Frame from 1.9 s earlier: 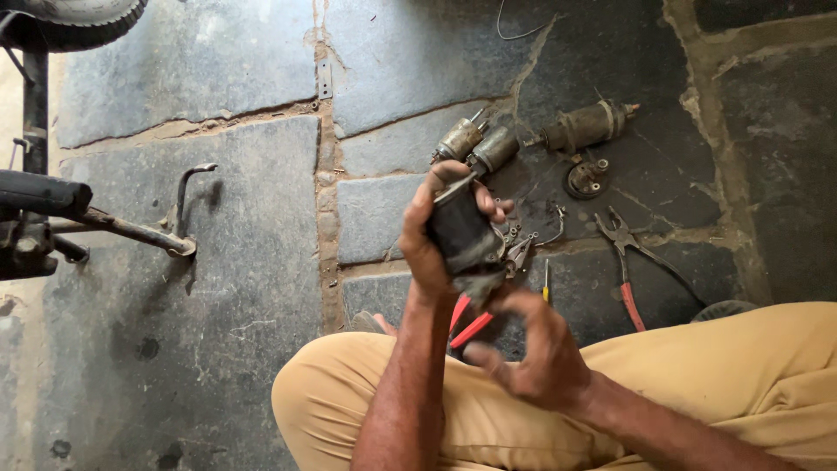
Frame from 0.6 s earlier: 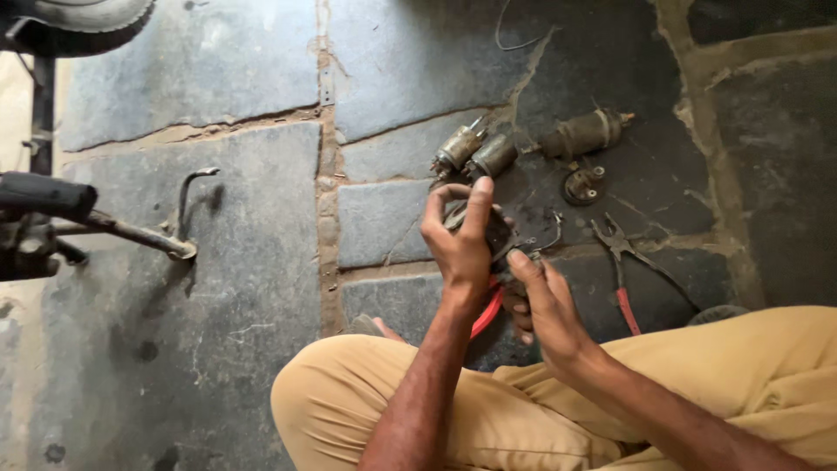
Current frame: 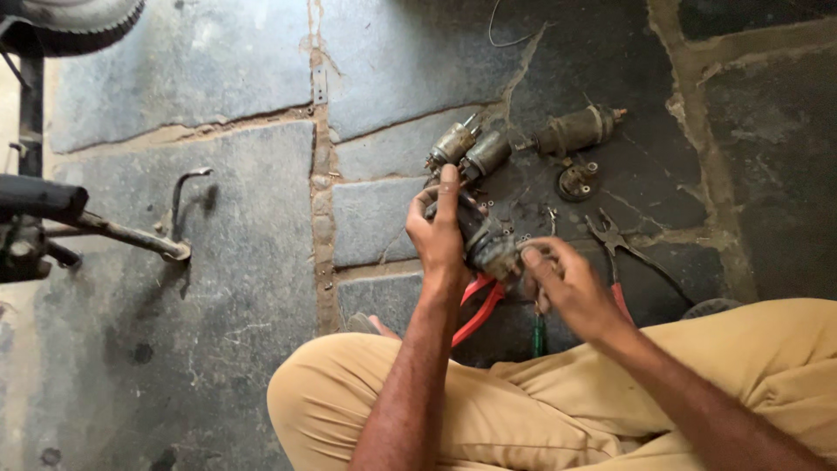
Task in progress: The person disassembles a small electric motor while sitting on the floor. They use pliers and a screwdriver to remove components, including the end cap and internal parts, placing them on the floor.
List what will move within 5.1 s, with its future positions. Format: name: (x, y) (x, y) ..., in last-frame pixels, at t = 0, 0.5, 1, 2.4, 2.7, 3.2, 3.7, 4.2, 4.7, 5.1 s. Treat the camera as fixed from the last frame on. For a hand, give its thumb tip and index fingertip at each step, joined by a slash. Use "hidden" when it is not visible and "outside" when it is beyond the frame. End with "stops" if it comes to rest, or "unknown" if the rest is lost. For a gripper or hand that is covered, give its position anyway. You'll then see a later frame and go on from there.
black cylindrical motor housing with flange: (472, 228) (476, 235) (483, 231) (499, 240) (499, 239) (497, 242) (500, 236) (473, 214) (484, 229) (472, 221)
round end cap with terminals: (502, 256) (514, 249) (519, 246) (551, 231) (544, 228) (538, 238) (547, 246) (630, 262) (579, 240) (579, 240)
thin dark sealing ring: hidden (496, 245) (501, 241) (507, 250) (508, 249) (503, 248) (512, 246) (506, 239) (500, 232) (503, 198)
left hand: (448, 174)/(452, 185) (466, 183)/(478, 195) (475, 188)/(481, 192) (506, 208)/(508, 233) (506, 204)/(509, 229) (501, 206)/(506, 226) (508, 200)/(507, 214) (467, 185)/(471, 197) (484, 195)/(491, 208) (440, 186)/(481, 203)
right hand: (520, 253)/(513, 251) (518, 245)/(507, 219) (507, 271)/(524, 210) (546, 262)/(538, 195) (546, 257)/(542, 235) (557, 250)/(563, 230) (548, 271)/(533, 220) (590, 259)/(622, 210) (536, 300)/(556, 190) (573, 224)/(598, 176)

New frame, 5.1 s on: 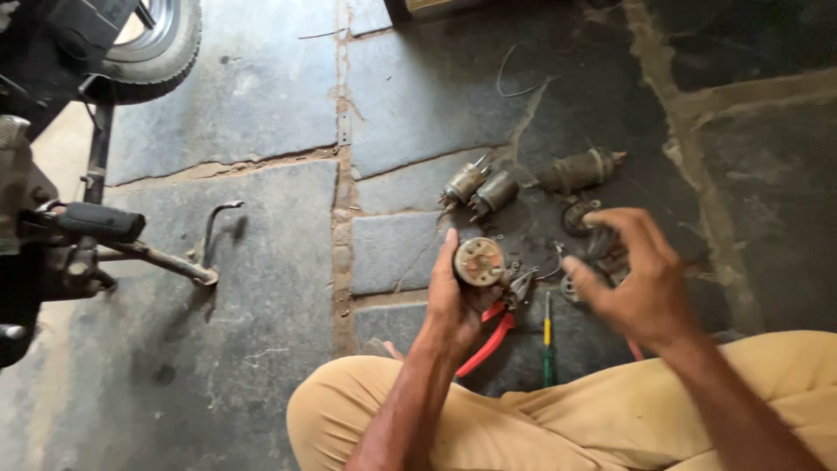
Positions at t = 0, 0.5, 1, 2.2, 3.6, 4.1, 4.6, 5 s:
black cylindrical motor housing with flange: (479, 264) (498, 269) (483, 269) (494, 265) (497, 242) (468, 229) (521, 243) (530, 236)
small contact plunger rod: (480, 262) (521, 285) (589, 254) (556, 263) stops
thin dark sealing ring: (505, 240) (505, 206) stops
left hand: (449, 232)/(487, 248) (467, 239)/(503, 244) (463, 234)/(510, 246) (463, 235)/(504, 250) (496, 237)/(513, 215) (447, 234)/(490, 210) (542, 262)/(522, 228) (490, 230)/(515, 205)
right hand: (570, 268)/(590, 224) (525, 300)/(537, 261) (601, 249)/(601, 240) (574, 245)/(584, 210) (623, 216)/(599, 201) (600, 221)/(570, 220) (570, 248)/(558, 219) (579, 240)/(552, 215)

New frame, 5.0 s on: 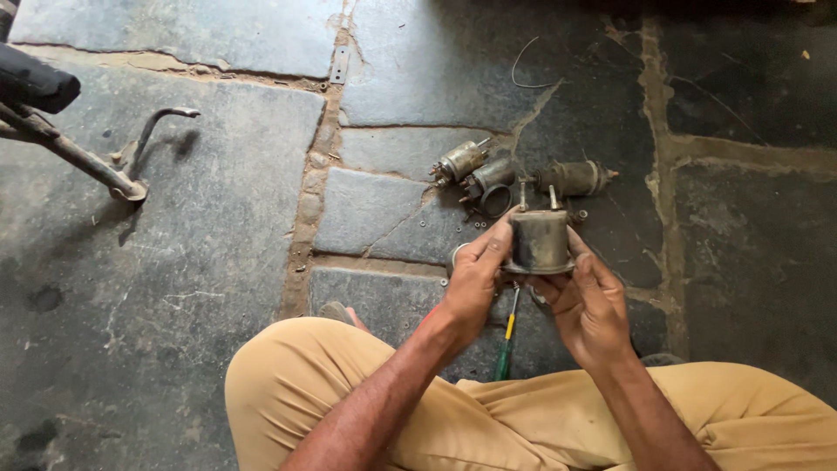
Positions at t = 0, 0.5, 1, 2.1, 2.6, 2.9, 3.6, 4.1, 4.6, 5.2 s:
black cylindrical motor housing with flange: (539, 242) (550, 246) (519, 249) (411, 211) (418, 224) (415, 214) stops
cylindrical motor housing with pale slotted face: (462, 256) (462, 256) (462, 256) (462, 256) (462, 256) (462, 256) (468, 268) (439, 264) (430, 251) (430, 251)
large grimy solenoid motor with shaft: (573, 178) (573, 178) (573, 178) (573, 178) (573, 178) (573, 178) (573, 178) (573, 178) (573, 178) (554, 169)
left hand: (504, 226)/(527, 208) (524, 240)/(529, 215) (503, 224)/(522, 243) (427, 227)/(404, 191) (421, 240)/(407, 200) (391, 258)/(366, 218) (470, 290)/(469, 244) (436, 284)/(418, 225) (371, 127)/(358, 124) (358, 94)/(355, 97)
right hand: (587, 258)/(558, 226) (599, 257)/(563, 235) (607, 255)/(559, 244) (775, 247)/(729, 229) (753, 250)/(710, 232) (741, 247)/(698, 232) (686, 239)/(644, 230) (678, 238)/(639, 233) (686, 196)/(673, 187) (570, 186)/(559, 151)

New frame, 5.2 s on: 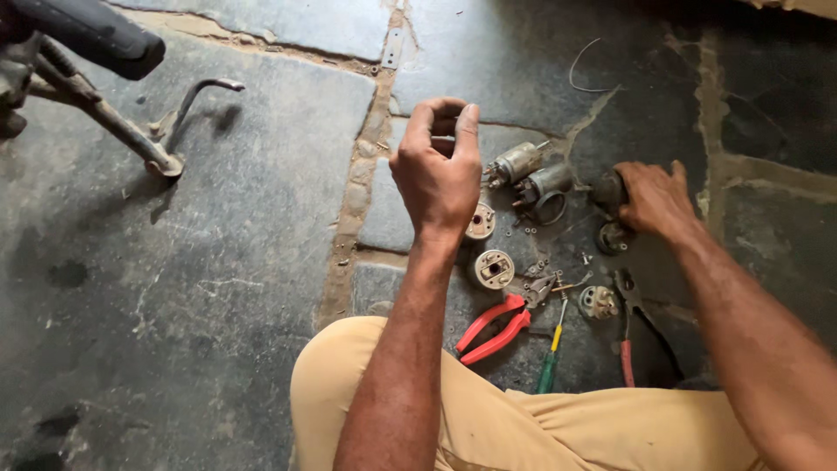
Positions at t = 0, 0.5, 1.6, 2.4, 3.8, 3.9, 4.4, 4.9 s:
large grimy solenoid motor with shaft: (611, 191) (716, 220) (601, 255) (579, 248) (581, 285) stops
green and yellow screwdriver: (553, 348) (553, 348) (553, 348) (563, 348) (624, 324) (613, 317) (623, 313) (596, 299)
left hand: (469, 107)/(461, 109) (633, 244)/(603, 205) (635, 278)/(604, 240) (616, 270)/(575, 241) (592, 307)/(570, 266) (586, 299)/(560, 262) (588, 304)/(557, 265) (591, 300)/(563, 272)
right hand: (626, 211)/(618, 174) (693, 233)/(727, 212) (654, 278)/(644, 262) (556, 357)/(572, 352) (637, 357)/(626, 320) (623, 356)/(616, 316) (628, 330)/(626, 297) (603, 327)/(606, 296)

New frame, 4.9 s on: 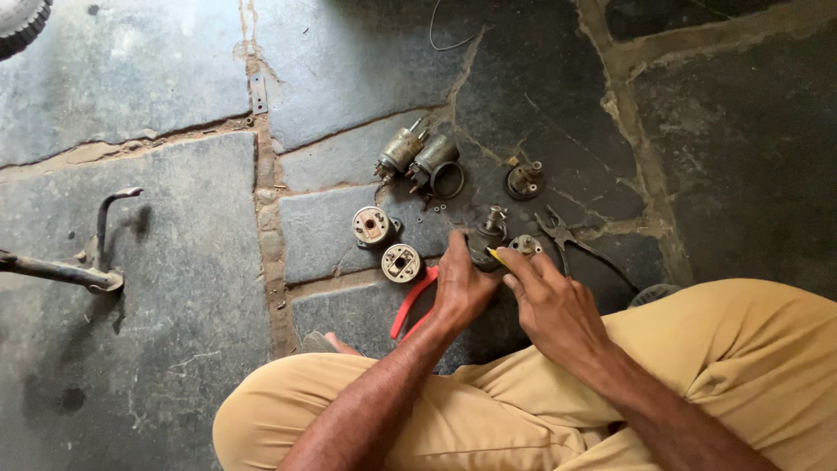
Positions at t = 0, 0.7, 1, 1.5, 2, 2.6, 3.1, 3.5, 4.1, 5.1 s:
large grimy solenoid motor with shaft: (485, 245) (492, 240) (480, 245) (468, 239) (477, 242) (483, 245) (467, 244) (475, 254) (484, 262) (480, 289)
green and yellow screwdriver: (497, 256) (568, 179) (552, 212) (523, 231) (510, 236) (522, 229) (600, 175) (520, 226) (534, 216) (544, 221)
left hand: (506, 255)/(475, 236) (520, 268)/(487, 245) (510, 257)/(468, 229) (497, 243)/(455, 222) (497, 246)/(464, 225) (514, 247)/(471, 224) (500, 260)/(469, 213) (499, 268)/(468, 196) (506, 276)/(485, 200) (477, 288)/(512, 256)
right hand: (510, 283)/(504, 252) (567, 197)/(573, 179) (529, 212)/(533, 220) (497, 239)/(502, 232) (495, 249)/(502, 233) (509, 241)/(515, 231) (574, 180)/(564, 193) (489, 245)/(491, 228) (513, 231)/(509, 226) (511, 235)/(500, 223)

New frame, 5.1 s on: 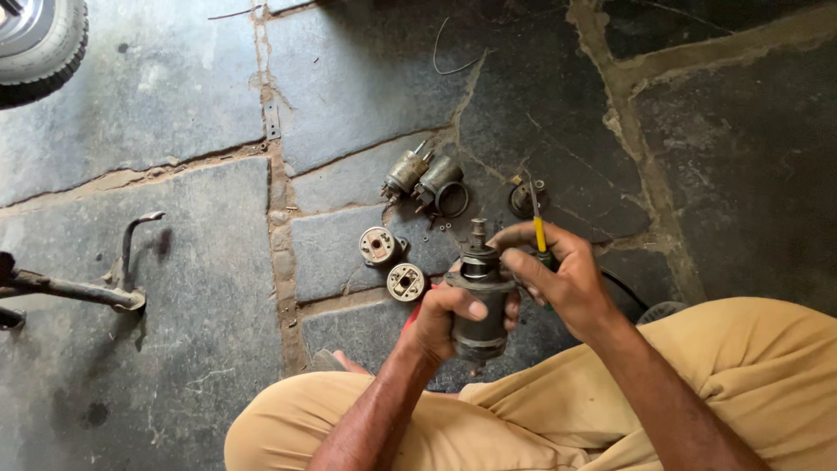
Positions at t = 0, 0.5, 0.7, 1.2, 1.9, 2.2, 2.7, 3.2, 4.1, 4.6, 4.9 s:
large grimy solenoid motor with shaft: (480, 309) (485, 302) (485, 302) (486, 308) (474, 257) (475, 251) (480, 257) (504, 283) (488, 294) stops
green and yellow screwdriver: (541, 241) (545, 245) (534, 245) (528, 242) (521, 269) (535, 275) (540, 290) (560, 298) (556, 296) (552, 295) (543, 290)
left hand: (476, 309)/(512, 275) (494, 317)/(514, 235) (496, 314)/(512, 231) (498, 317)/(502, 234) (503, 272)/(424, 201) (507, 270)/(450, 208) (507, 270)/(464, 218) (517, 302)/(477, 229) (480, 301)/(473, 259) (468, 308)/(469, 277) (474, 318)/(473, 277)
right hand: (508, 256)/(498, 242) (503, 267)/(515, 205) (506, 269)/(499, 221) (514, 252)/(491, 237) (497, 286)/(496, 263) (536, 293)/(523, 265) (544, 303)/(524, 273) (557, 317)/(542, 285) (552, 305)/(550, 290) stops

